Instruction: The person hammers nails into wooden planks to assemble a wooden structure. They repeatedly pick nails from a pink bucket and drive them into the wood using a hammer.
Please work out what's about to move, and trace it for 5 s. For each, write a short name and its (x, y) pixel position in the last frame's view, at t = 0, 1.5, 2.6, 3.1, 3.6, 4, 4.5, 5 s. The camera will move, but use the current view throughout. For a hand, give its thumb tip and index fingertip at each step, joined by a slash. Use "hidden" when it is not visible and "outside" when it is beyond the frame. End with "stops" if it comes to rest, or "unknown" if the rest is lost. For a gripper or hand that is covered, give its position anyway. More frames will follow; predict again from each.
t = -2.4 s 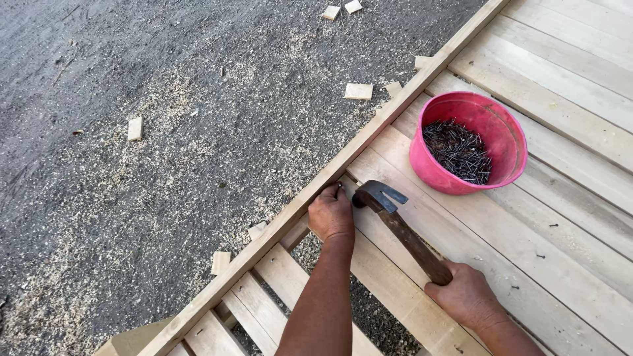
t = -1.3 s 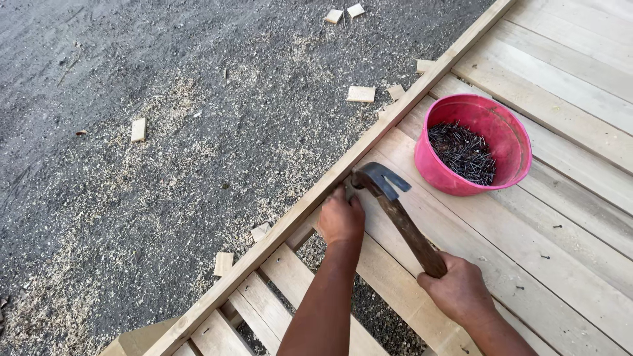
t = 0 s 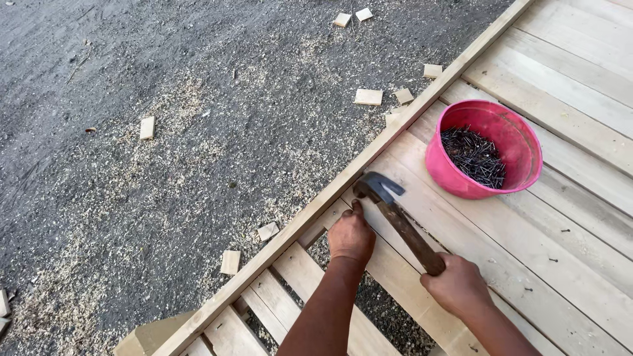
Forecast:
claw hammer with wooden handle: (409, 235) (447, 241) (443, 240) (446, 238) (451, 238) (452, 237) (457, 234) (452, 234)
left hand: (359, 224)/(355, 200) (473, 163)/(474, 157) (461, 147)/(472, 146) (466, 156)/(480, 153) (476, 147)/(488, 141) (465, 131)/(471, 121) (364, 187)/(363, 184) (361, 187)/(360, 184)
right hand: (423, 279)/(432, 264) (452, 278)/(460, 276) (451, 278)/(456, 271) (453, 277)/(458, 274) (458, 275)/(464, 273) (461, 277)/(467, 273) (463, 278)/(470, 274) (457, 273)/(462, 273)

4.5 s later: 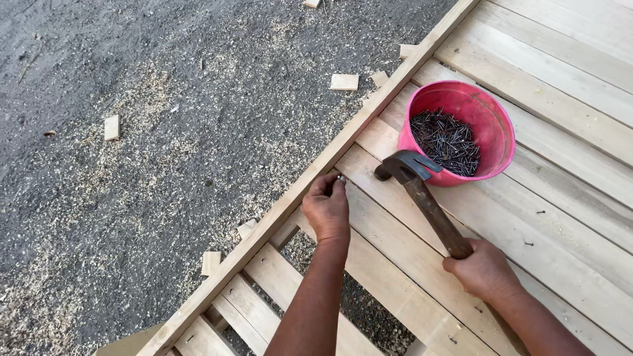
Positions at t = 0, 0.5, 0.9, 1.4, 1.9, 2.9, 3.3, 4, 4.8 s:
claw hammer with wooden handle: (438, 220) (433, 220) (431, 217) (424, 223) (419, 231) (403, 201) (402, 201) (399, 205) (405, 203)
small metal nail: (339, 178) (337, 175) (346, 164) (349, 160) (349, 160) hidden hidden hidden hidden
left hand: (341, 178)/(340, 175) (339, 178)/(337, 175) (348, 167)/(345, 165) (354, 162)/(350, 163) (352, 161)/(350, 165) (349, 163)/(348, 165) (352, 164)/(349, 165) (368, 201)/(359, 188) (368, 195)/(360, 180)
right hand: (445, 263)/(453, 258) (440, 259)/(445, 258) (442, 261)/(449, 261) (432, 268)/(440, 272) (427, 278)/(433, 272) (412, 244)/(419, 237) stops

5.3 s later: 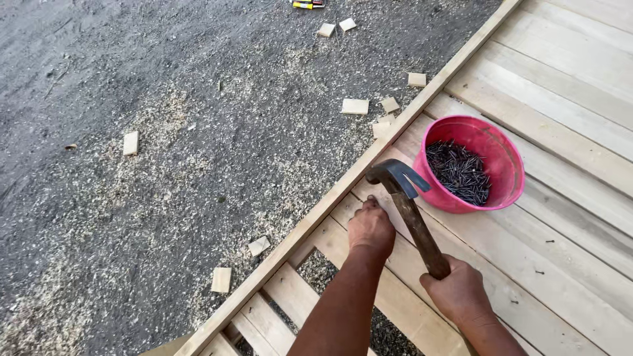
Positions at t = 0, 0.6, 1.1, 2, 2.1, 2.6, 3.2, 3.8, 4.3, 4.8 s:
claw hammer with wooden handle: (421, 237) (413, 233) (452, 259) (339, 251) (283, 237) (229, 142) (166, 24) (378, 1) (529, 24) (532, 189)
left hand: (380, 218)/(373, 205) (378, 221)/(367, 196) (372, 227)/(367, 214) (228, 132)/(243, 76) (172, 112)/(181, 41) outside outside outside outside (605, 186)/outside
right hand: (422, 274)/(429, 263) (412, 270)/(419, 263) (429, 291)/(443, 302) (278, 256)/(297, 281) (216, 235)/(244, 269) (178, 163)/(191, 183) (129, 32)/(131, 61) outside/(327, 25) (489, 7)/(474, 24) (507, 151)/(493, 165)

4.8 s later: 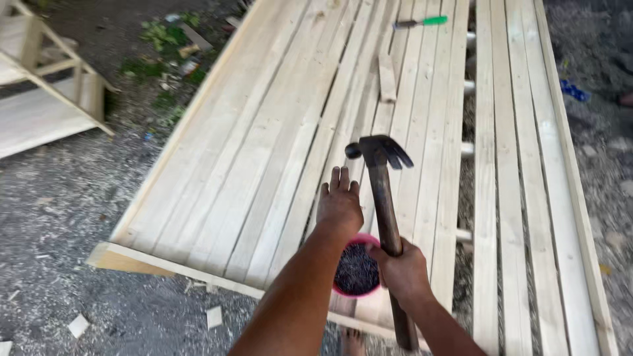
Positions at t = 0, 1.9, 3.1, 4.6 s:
claw hammer with wooden handle: (389, 232) (371, 237) (410, 253) (427, 270)
left hand: (353, 198)/(350, 174) (323, 211)/(323, 199) (361, 274)/(355, 273) (312, 227)/(312, 221)
right hand: (370, 248)/(376, 252) (351, 250)/(358, 259) (406, 277)/(416, 278) (436, 277)/(437, 282)

